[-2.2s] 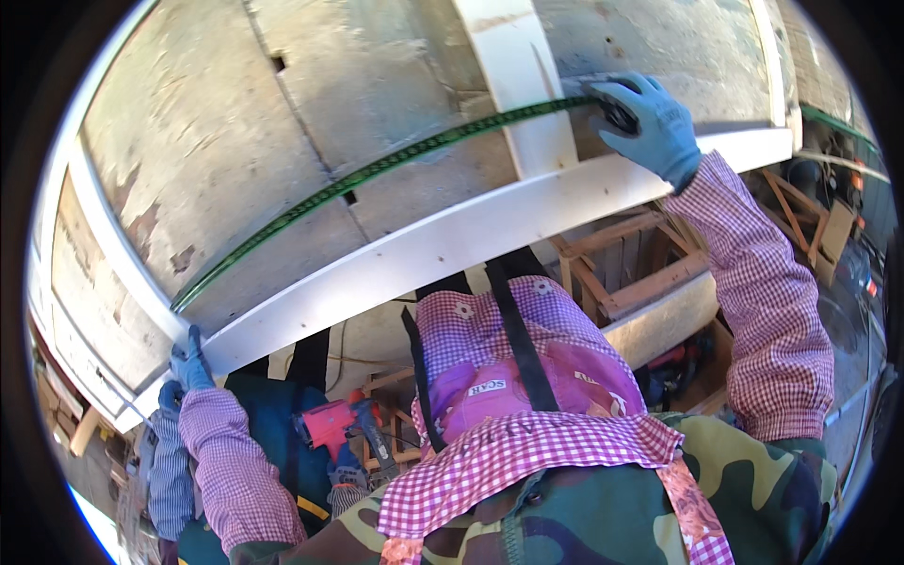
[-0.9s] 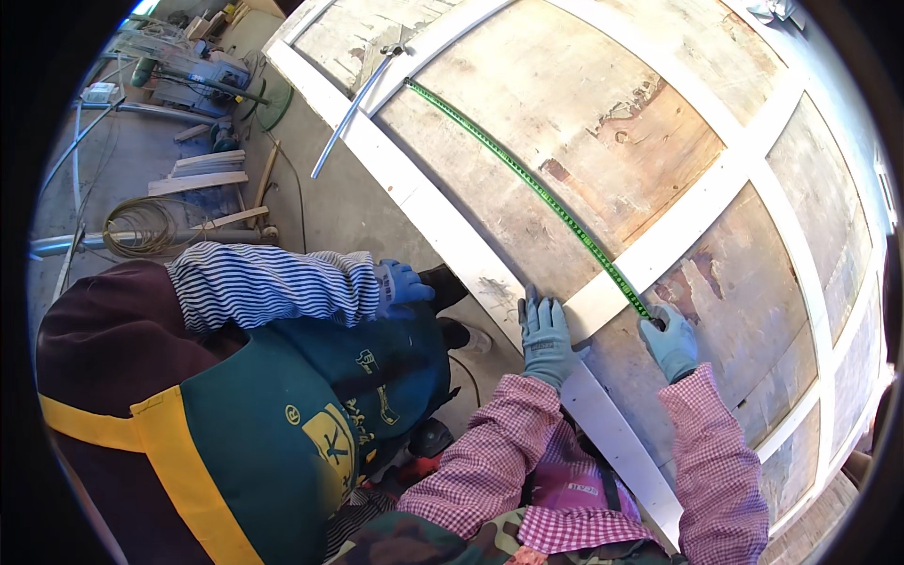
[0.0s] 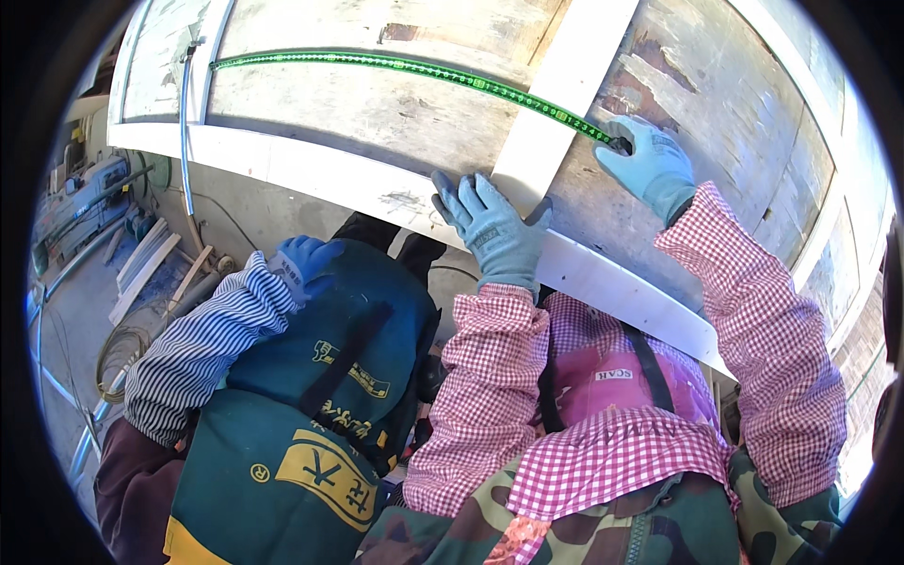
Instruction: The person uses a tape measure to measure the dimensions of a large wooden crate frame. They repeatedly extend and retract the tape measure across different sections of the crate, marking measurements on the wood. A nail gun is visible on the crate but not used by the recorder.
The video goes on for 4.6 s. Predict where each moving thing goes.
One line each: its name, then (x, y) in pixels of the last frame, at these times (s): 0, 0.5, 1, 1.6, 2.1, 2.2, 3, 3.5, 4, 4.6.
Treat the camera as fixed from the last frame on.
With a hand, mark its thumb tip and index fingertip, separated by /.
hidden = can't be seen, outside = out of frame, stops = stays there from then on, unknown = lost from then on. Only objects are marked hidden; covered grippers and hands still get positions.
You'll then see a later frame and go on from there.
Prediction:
tape measure with green blade: (619, 144) (620, 143) (776, 308) (753, 437) (748, 443) (748, 438) (770, 445) (782, 448) (829, 402) (868, 346)
left hand: (546, 208)/(472, 176) (543, 208)/(468, 175) (508, 223)/(446, 200) (664, 370)/(657, 350) (727, 366)/(731, 355) (735, 371)/(740, 359) (792, 406)/(795, 397) (797, 386)/(808, 375) (820, 364)/(827, 355) (846, 286)/(846, 284)
right hand: (597, 150)/(610, 132) (594, 150)/(606, 131) (766, 314)/(767, 289) (756, 430)/(758, 419) (754, 440)/(755, 430) (753, 436)/(753, 427) (777, 441)/(774, 435) (783, 445)/(784, 439) (828, 403)/(829, 398) (871, 334)/(870, 331)

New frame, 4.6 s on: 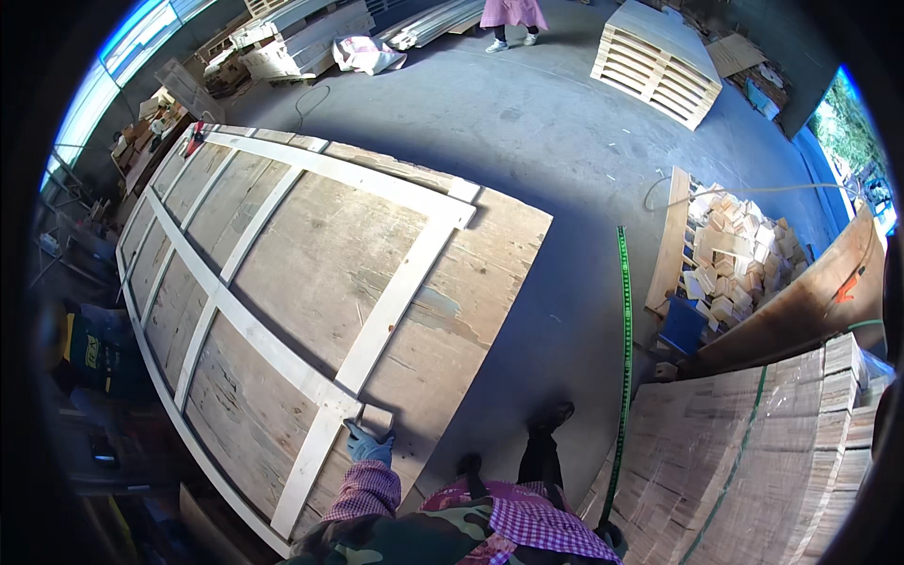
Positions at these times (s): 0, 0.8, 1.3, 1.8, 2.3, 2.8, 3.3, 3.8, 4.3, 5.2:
tape measure with green blade: (607, 537) (673, 213) (641, 147) (517, 97) (462, 75) (344, 71) (299, 70) (240, 105) (227, 116) (216, 171)
small stack of wooden blocks: (374, 422) (481, 289) (482, 274) (430, 197) (348, 133) (300, 146) (253, 179) (226, 162) (201, 165) (201, 165)
left hand: (394, 439)/(343, 423) (504, 293)/(464, 324) (496, 273)/(484, 311) (441, 198)/(431, 222) (366, 134)/(349, 154) (309, 143)/(305, 162) (261, 173)/(260, 192) (235, 156)/(230, 171) (216, 152)/(215, 167) (255, 192)/(260, 194)
right hand: (609, 514)/(608, 510) (668, 206)/(666, 207) (629, 146)/(630, 147) (507, 93)/(507, 95) (452, 74)/(452, 77) (337, 73)/(338, 77) (294, 75)/(296, 79) (236, 109)/(238, 114) (227, 119)/(228, 123) (218, 165)/(218, 174)

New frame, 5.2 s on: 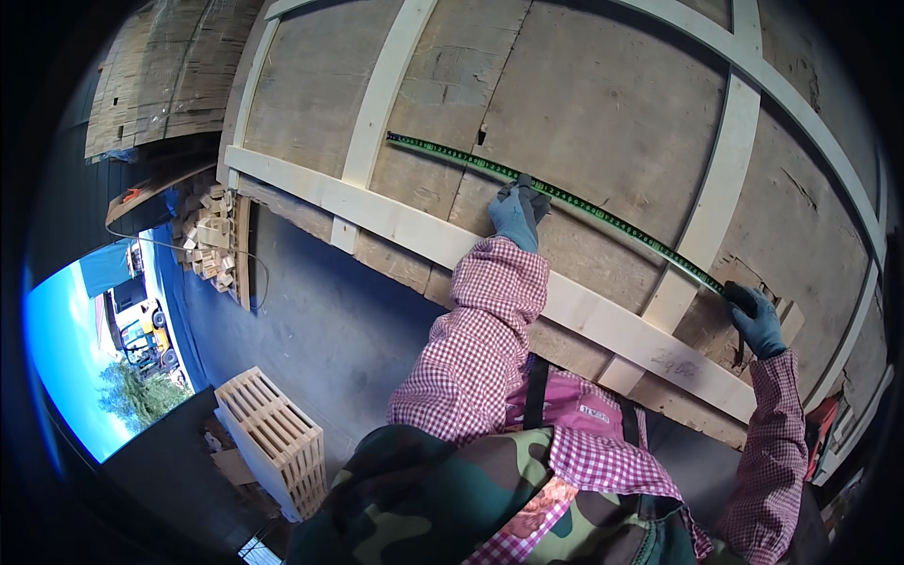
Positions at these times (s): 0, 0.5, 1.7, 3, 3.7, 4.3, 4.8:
left hand: (525, 176)/(524, 180) (510, 171)/(512, 170) (490, 163)/(491, 162) (603, 404)/(580, 367) (620, 397)/(589, 363) stops
right hand: (734, 313)/(731, 289) (735, 307)/(734, 285) (724, 295)/(727, 279) stops

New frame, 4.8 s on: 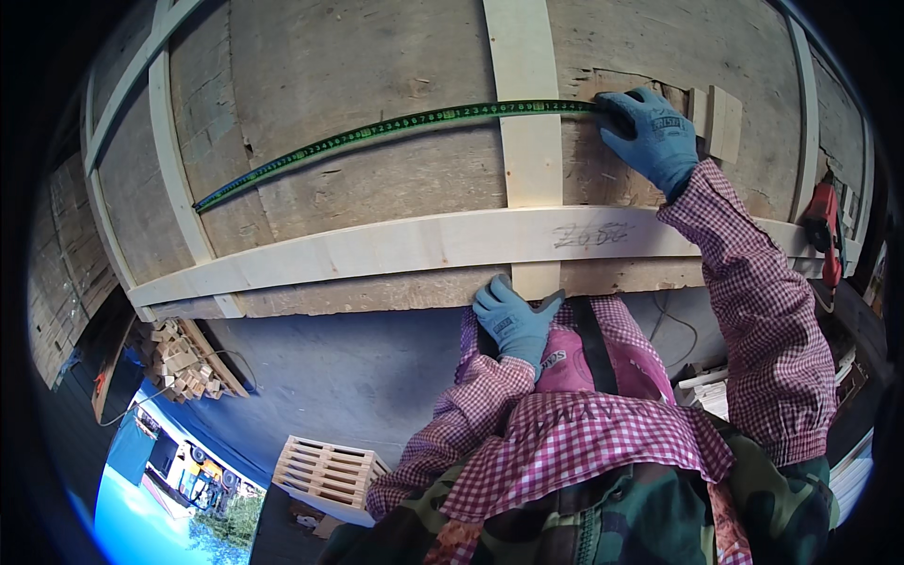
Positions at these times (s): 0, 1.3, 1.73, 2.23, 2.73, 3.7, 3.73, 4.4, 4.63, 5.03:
tape measure with green blade: (614, 114) (627, 113) (616, 114) (614, 118) (613, 119) (604, 359) (602, 354) (517, 302) (414, 280) (388, 229)
left hand: (559, 296)/(502, 279) (506, 308)/(480, 283) (481, 316)/(467, 291) (479, 315)/(467, 290) (471, 317)/(464, 290) (586, 355)/(589, 305) (581, 352)/(586, 301) (534, 293)/(527, 254) (443, 242)/(436, 238) (422, 190)/(425, 199)
right hand: (606, 129)/(603, 99) (619, 128)/(609, 98) (607, 128)/(606, 101) (603, 134)/(602, 103) (602, 135)/(605, 105) (625, 346)/(610, 316) (632, 340)/(617, 311) (546, 278)/(544, 264) (556, 173)/(551, 173) (606, 102)/(586, 115)

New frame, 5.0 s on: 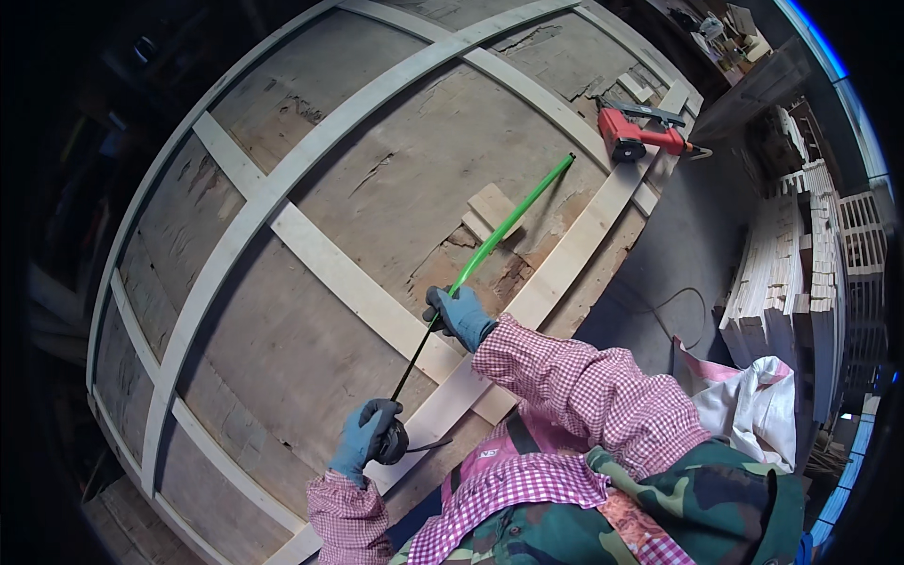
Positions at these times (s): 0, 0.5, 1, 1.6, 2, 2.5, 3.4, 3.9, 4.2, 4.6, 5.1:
tape measure with green blade: (388, 439) (326, 431) (312, 420) (329, 423) (347, 429) (352, 428) stops
small stack of wooden blocks: (492, 213) (492, 213) (492, 213) (544, 172) (418, 201) (430, 224) stops
left hand: (389, 410)/(396, 413) (325, 415)/(332, 416) (318, 399)/(324, 407) (337, 404)/(340, 410) (351, 411)/(355, 415) (353, 412)/(354, 409) (352, 411)/(352, 406) unknown
right hand: (431, 287)/(433, 300) (444, 243)/(463, 247) (484, 245)/(514, 199) (549, 185)/(578, 168) (432, 211)/(439, 165) (540, 317)/(546, 295) (496, 425)/(514, 374) stops

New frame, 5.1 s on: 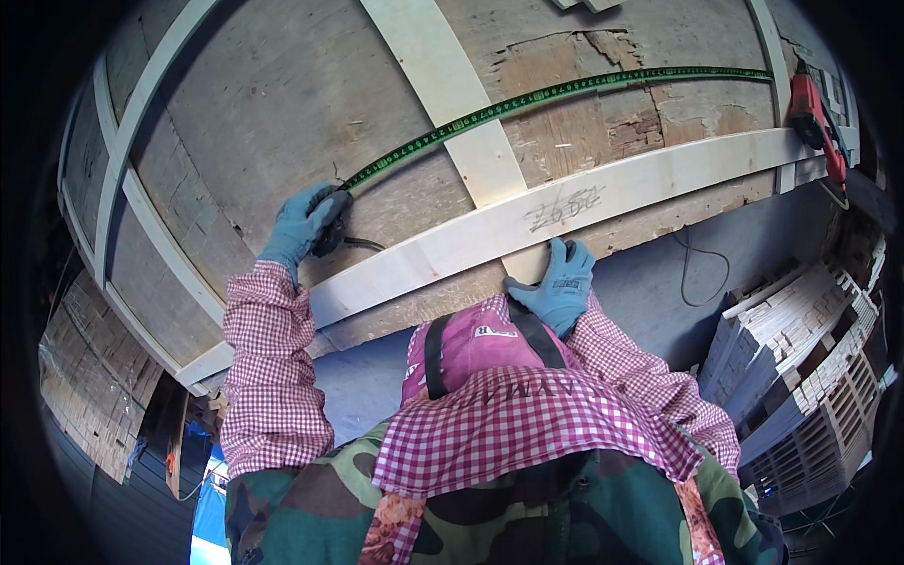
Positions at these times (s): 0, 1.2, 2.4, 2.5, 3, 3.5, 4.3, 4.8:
tape measure with green blade: (331, 220) (331, 220) (330, 221) (331, 220) (331, 221) (326, 221) (501, 424) (637, 254)
left hand: (337, 198)/(339, 191) (337, 198)/(338, 189) (338, 197)/(339, 191) (339, 197)/(339, 190) (340, 197)/(340, 192) (329, 201)/(330, 189) (454, 378)/(466, 344) (416, 238)/(445, 214)
right hand: (512, 286)/(555, 236) (512, 285)/(554, 237) (510, 286)/(555, 236) (510, 285)/(555, 235) (511, 285)/(556, 235) (547, 285)/(575, 248) (387, 403)/(323, 280) (638, 296)/(601, 228)

